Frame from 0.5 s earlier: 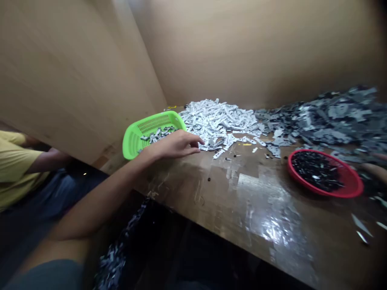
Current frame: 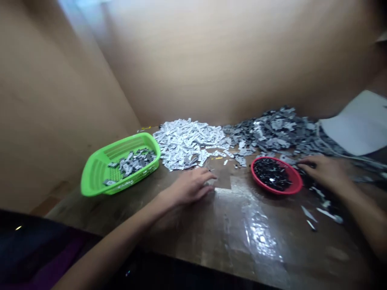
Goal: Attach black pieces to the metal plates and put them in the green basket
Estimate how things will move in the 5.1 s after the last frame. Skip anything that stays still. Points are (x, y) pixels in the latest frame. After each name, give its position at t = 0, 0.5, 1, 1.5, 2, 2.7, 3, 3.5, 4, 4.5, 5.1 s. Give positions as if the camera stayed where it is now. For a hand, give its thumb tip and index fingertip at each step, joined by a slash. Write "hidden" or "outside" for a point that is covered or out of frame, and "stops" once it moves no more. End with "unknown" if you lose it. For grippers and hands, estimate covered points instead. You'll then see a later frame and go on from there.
red bowl of black pieces: (276, 176) (276, 176) (280, 160) (284, 167) (288, 167) stops
gray metal plate: hidden hidden hidden hidden hidden hidden hidden (238, 149) (226, 171) (227, 176) (219, 175)
left hand: (211, 187)/(217, 178) (263, 186)/(268, 185) (287, 181)/(290, 182) (240, 165)/(241, 162) (252, 147)/(251, 136) (210, 182)/(215, 173) (210, 183)/(216, 177) (210, 185)/(217, 180) (222, 178)/(221, 172) (214, 171)/(218, 177) (215, 178)/(212, 182)
right hand: (300, 166)/(299, 163) (301, 161)/(294, 159) (282, 166)/(275, 159) (276, 161)/(278, 164) (284, 152)/(287, 154) (226, 168)/(230, 167) (223, 159)/(225, 161) (240, 151)/(237, 149) (236, 172)/(231, 171) (236, 177)/(232, 176) (237, 180)/(231, 180)

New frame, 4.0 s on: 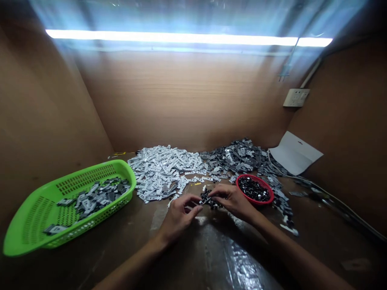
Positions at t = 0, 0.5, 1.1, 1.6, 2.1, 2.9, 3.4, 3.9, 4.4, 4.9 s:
gray metal plate: (205, 197) (206, 202) (199, 202) (201, 210) (201, 212) (201, 209) (203, 214) (200, 217) (203, 217) (203, 226)
left hand: (201, 205)/(201, 199) (195, 199)/(198, 205) (195, 206)/(193, 211) (197, 211)/(194, 216) (198, 213)/(195, 218) (196, 210)/(194, 216) (199, 216)/(197, 221) (200, 217)/(199, 222) (200, 219)/(199, 224) (198, 228)/(199, 232)
right hand: (214, 198)/(209, 197) (214, 203)/(211, 202) (216, 206)/(211, 206) (215, 202)/(213, 200) (210, 214)/(209, 212) (216, 214)/(213, 213) (212, 209)/(210, 207) (206, 219)/(203, 218) (210, 209)/(205, 208) (175, 199)/(174, 200)

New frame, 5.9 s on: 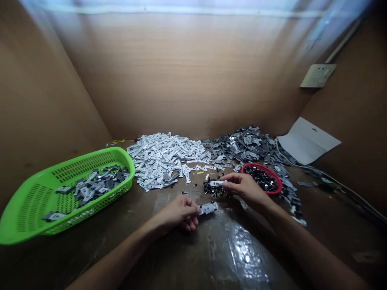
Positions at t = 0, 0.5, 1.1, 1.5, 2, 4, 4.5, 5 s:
gray metal plate: (209, 209) (207, 208) (206, 208) (206, 207) (206, 200) hidden hidden hidden
white metal strip: (218, 184) (209, 203) (207, 206) (207, 204) (206, 199) hidden hidden hidden
left hand: (201, 211)/(200, 216) (202, 209)/(200, 213) (202, 209)/(200, 214) (202, 207)/(199, 212) (202, 201)/(198, 206) unknown
right hand: (225, 184)/(221, 181) (215, 200)/(216, 198) (213, 201)/(214, 199) (213, 197)/(212, 198) (215, 194)/(214, 201) unknown

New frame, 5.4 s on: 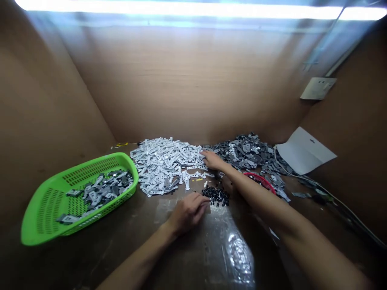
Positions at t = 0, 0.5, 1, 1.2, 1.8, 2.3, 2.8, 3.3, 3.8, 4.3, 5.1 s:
gray metal plate: hidden hidden (233, 156) (218, 178) (214, 204) (213, 203) (210, 218) (214, 212) (210, 210) stops
left hand: (205, 207)/(210, 201) (202, 206)/(208, 202) (204, 204)/(208, 200) (203, 198)/(208, 197) (212, 210)/(211, 208) (207, 203)/(209, 203) (206, 223)/(202, 222) (208, 212)/(205, 217) (207, 209)/(204, 214) stops
right hand: (205, 160)/(201, 154) (218, 159)/(215, 154) (234, 161)/(229, 155) (221, 181)/(218, 179) (218, 200)/(217, 199) (220, 204)/(217, 204) (223, 207)/(217, 205) (223, 203)/(222, 201) (220, 208)/(219, 207) stops

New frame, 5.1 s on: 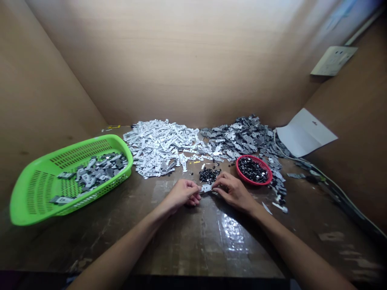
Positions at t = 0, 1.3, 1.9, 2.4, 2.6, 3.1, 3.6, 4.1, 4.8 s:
gray metal plate: (206, 188) (203, 191) (207, 191) (208, 192) (209, 193) (208, 193) (209, 192) (209, 196) (208, 190)
white metal strip: (184, 164) (184, 164) (184, 164) (184, 164) (184, 164) (184, 164) (184, 164) (182, 160) (218, 174)
left hand: (204, 188)/(200, 193) (204, 191)/(202, 195) (203, 191)/(202, 196) (204, 193)/(203, 197) (204, 193)/(203, 197) (205, 193)/(203, 197) (203, 194)/(202, 197) (202, 196)/(201, 198) (203, 191)/(200, 195)
right hand: (217, 189)/(215, 188) (208, 193)/(205, 192) (214, 189)/(209, 185) (216, 185)/(213, 184) (215, 187)/(212, 184) (215, 187)/(212, 183) (216, 180)/(214, 178) (187, 165)/(184, 166) (227, 175)/(224, 173)

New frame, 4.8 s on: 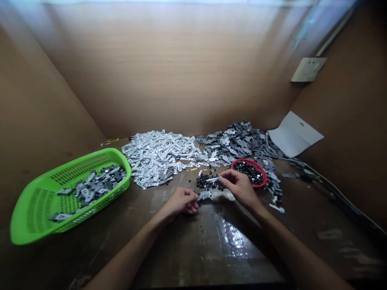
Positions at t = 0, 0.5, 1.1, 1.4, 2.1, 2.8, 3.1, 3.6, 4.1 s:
white metal strip: (213, 180) (206, 192) stops
left hand: (200, 197)/(197, 202) (201, 197)/(198, 202) (201, 197)/(198, 202) (201, 197)/(199, 202) (201, 197)/(198, 202) (200, 192)/(197, 199) (200, 192)/(198, 197) (201, 191)/(198, 195) (204, 195)/(204, 195)
right hand: (220, 180)/(219, 178) (213, 189)/(212, 187) (213, 191)/(211, 189) (212, 191)/(210, 190) (211, 191)/(209, 190) (213, 187)/(210, 184) (214, 187)/(211, 191) (212, 187)/(214, 194) (210, 189)/(209, 196)

